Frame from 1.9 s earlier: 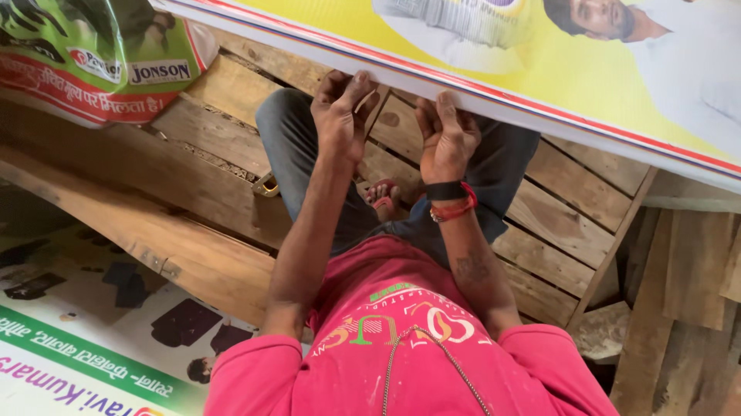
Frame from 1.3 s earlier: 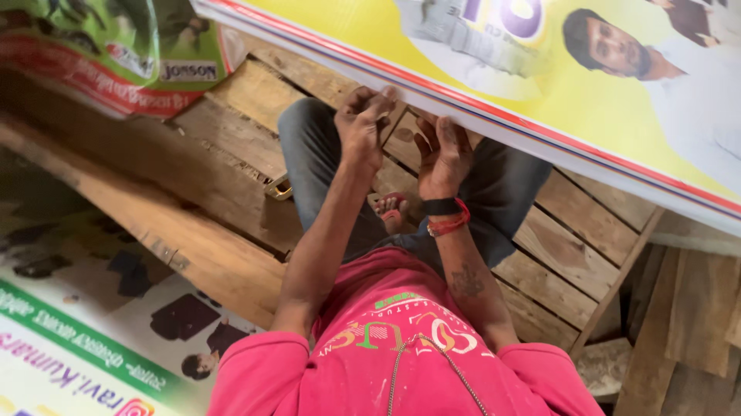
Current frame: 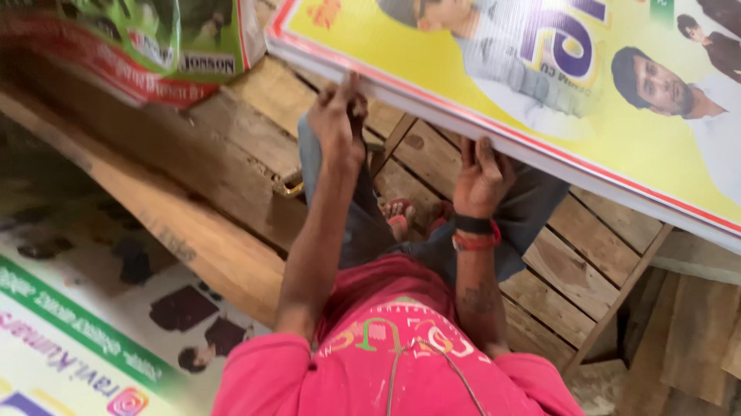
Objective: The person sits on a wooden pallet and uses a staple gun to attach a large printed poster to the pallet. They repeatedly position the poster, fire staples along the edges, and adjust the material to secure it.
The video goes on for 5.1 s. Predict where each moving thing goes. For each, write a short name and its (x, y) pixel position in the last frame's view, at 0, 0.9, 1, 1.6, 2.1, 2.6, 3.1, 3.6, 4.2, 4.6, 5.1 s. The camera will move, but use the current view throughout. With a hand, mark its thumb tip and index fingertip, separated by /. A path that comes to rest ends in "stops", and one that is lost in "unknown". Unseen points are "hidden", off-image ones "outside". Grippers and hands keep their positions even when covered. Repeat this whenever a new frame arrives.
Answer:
large yellow printed poster board: (550, 87) (558, 86) (559, 83) (535, 91) (549, 88) (552, 84) (548, 85) (553, 79) (559, 81) (560, 76) (560, 82)
metal staple gun with yellow handle: (291, 183) (291, 183) (291, 183) (291, 183) (298, 178) (287, 136) (341, 124) (357, 124) (357, 126) (359, 121) (360, 120)
left hand: (351, 71)/(346, 92) (368, 100)/(368, 107) (368, 97)/(368, 104) (301, 103)/(303, 103) (333, 198)/(307, 157) (307, 138)/(298, 135) (338, 165)/(327, 117) (351, 164)/(347, 117) (356, 158)/(347, 121) (372, 138)/(355, 127) (371, 130)/(356, 128)
right hand: (486, 142)/(495, 128) (392, 114)/(380, 101) (386, 105)/(382, 98) (389, 108)/(412, 86) (380, 108)/(400, 86) (373, 100)/(390, 90) (378, 99)/(399, 105) (379, 103)/(388, 86) (380, 100)/(383, 86) stops

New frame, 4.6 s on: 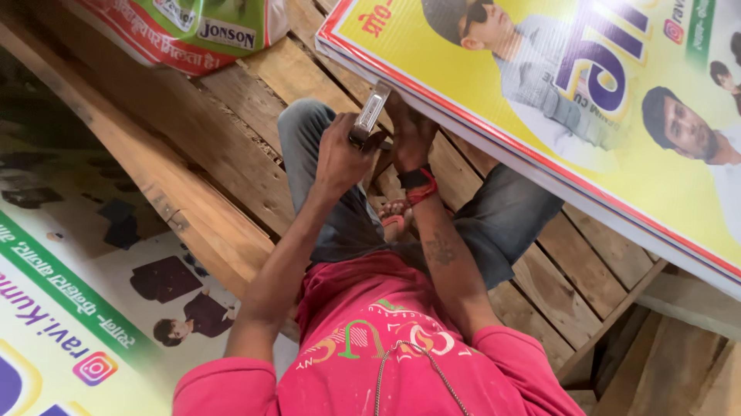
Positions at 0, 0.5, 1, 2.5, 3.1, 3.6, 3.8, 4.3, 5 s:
large yellow printed poster board: (573, 98) (573, 105) (574, 109) outside (735, 29) outside outside outside (698, 37)
metal staple gun with yellow handle: (369, 114) (370, 113) (233, 95) (268, 174) stops
left hand: (379, 135)/(364, 121) (380, 127)/(365, 123) (230, 84)/(240, 80) (365, 190)/(353, 176) (384, 191)/(373, 182) (408, 182)/(388, 173) (391, 170)/(388, 158) (394, 182)/(375, 157) (421, 128)/(411, 105)
right hand: (399, 95)/(398, 82) (394, 94)/(398, 80) (451, 143)/(468, 121) (521, 38)/(536, 21) (533, 8)/outside (531, 7)/(532, 5) outside (531, 3)/(523, 8) (488, 36)/(483, 35)

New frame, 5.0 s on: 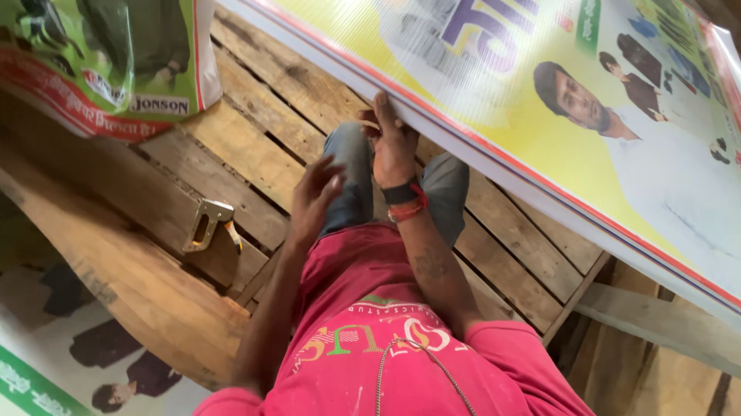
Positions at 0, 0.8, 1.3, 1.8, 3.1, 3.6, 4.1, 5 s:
large yellow printed poster board: (544, 98) (519, 96) (519, 87) (517, 78) (511, 116) (514, 126) (513, 124) (528, 143)
smartphone: hidden hidden hidden hidden (449, 284) (460, 219) (432, 206) (450, 231)
left hand: (337, 181)/(331, 158) (363, 137)/(371, 117) (365, 130)/(373, 106) (375, 118)/(383, 89) (361, 117)/(370, 89) (353, 118)/(364, 88) (353, 114)/(364, 88) (352, 112)/(363, 90)
right hand: (381, 102)/(380, 99) (405, 220)/(436, 190) (424, 260)/(418, 239) (423, 258)/(425, 233) (453, 294)/(454, 274) (507, 206)/(480, 181) (497, 193)/(470, 169) (485, 212)/(488, 203)

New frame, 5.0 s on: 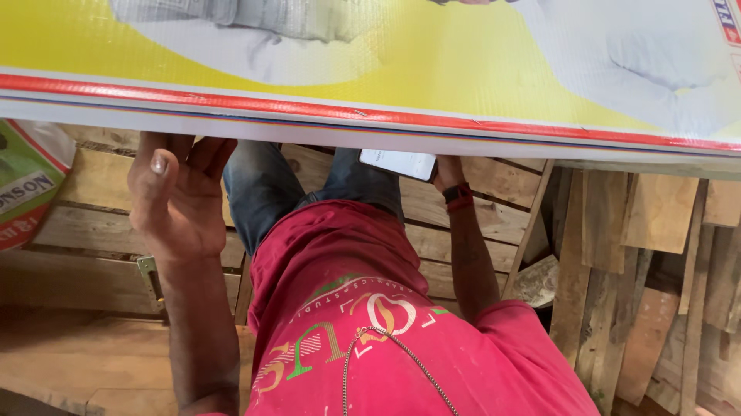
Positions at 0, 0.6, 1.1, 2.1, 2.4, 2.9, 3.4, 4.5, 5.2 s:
large yellow printed poster board: (417, 64) (403, 53) (394, 57) (396, 66) (388, 64) (382, 25) (378, 17) (381, 10) (400, 65)
left hand: (156, 156)/(175, 94) (154, 151)/(175, 92) (159, 145)/(175, 87) (157, 148)/(181, 87) (158, 149)/(186, 94) (158, 143)/(177, 85) (165, 138)/(185, 82) (171, 139)/(189, 93) (155, 153)/(173, 94)
right hand: (425, 129)/(426, 114) (401, 180)/(386, 153) (387, 184)/(392, 156) (404, 236)/(416, 213) (380, 218)/(389, 189) (381, 216)/(378, 198) (374, 192)/(376, 176) (359, 165)/(361, 155) (367, 207)/(377, 177)

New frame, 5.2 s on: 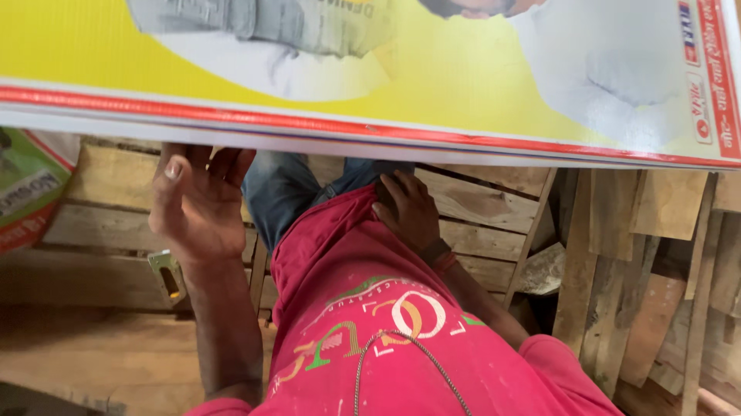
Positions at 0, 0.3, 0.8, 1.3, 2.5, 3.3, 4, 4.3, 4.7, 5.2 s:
large yellow printed poster board: (417, 69) (406, 67) (407, 63) (402, 62) (398, 72) (405, 81) (423, 13) outside (420, 42) (384, 75)
left hand: (174, 164)/(186, 100) (172, 163)/(187, 102) (170, 166)/(192, 112) (148, 167)/(174, 105) (155, 165)/(178, 98) (167, 157)/(178, 97) (174, 117)/(211, 91) (150, 75)/(192, 45) (214, 210)/(189, 222) (247, 279)/(201, 262)
right hand: (376, 205)/(385, 175) (390, 228)/(398, 205) (385, 215)/(390, 182) (359, 208)/(370, 204) (385, 205)/(377, 183) (392, 199)/(391, 196) (400, 134)/(403, 131) (415, 91)/(404, 76) (412, 125)/(408, 113) (464, 154)/(453, 136)

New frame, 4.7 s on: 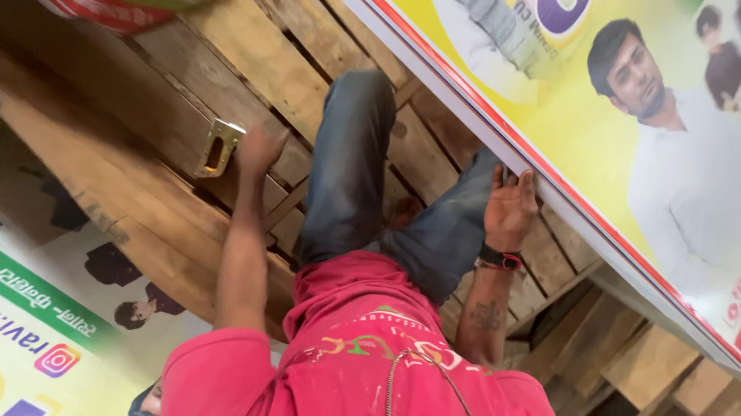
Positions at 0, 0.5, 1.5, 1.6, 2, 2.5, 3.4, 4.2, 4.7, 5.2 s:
large yellow printed poster board: (602, 116) (567, 120) (571, 110) (575, 123) (574, 137) (578, 135) (577, 139) (579, 145) (581, 143) (576, 136)
metal staple gun with yellow handle: (220, 148) (220, 148) (215, 155) (216, 155) (219, 140) (153, 95) (352, 137) (362, 137) (345, 143) (323, 153)
left hand: (299, 123)/(266, 117) (273, 200)/(250, 158) (239, 130)/(201, 118) (227, 125)/(203, 120) (247, 124)/(222, 124) (137, 55)/(152, 49) (343, 141)/(340, 94) (378, 113)/(366, 102) (360, 142)/(358, 127) (350, 139)/(347, 136)
right hand: (531, 175)/(532, 163) (573, 229)/(570, 208) (407, 132)/(400, 119) (406, 105)/(404, 99) (397, 98)/(396, 87) (392, 80)/(390, 82) (396, 81)/(391, 70) (393, 85)/(400, 67) (405, 94)/(406, 78) (393, 79)/(406, 64)

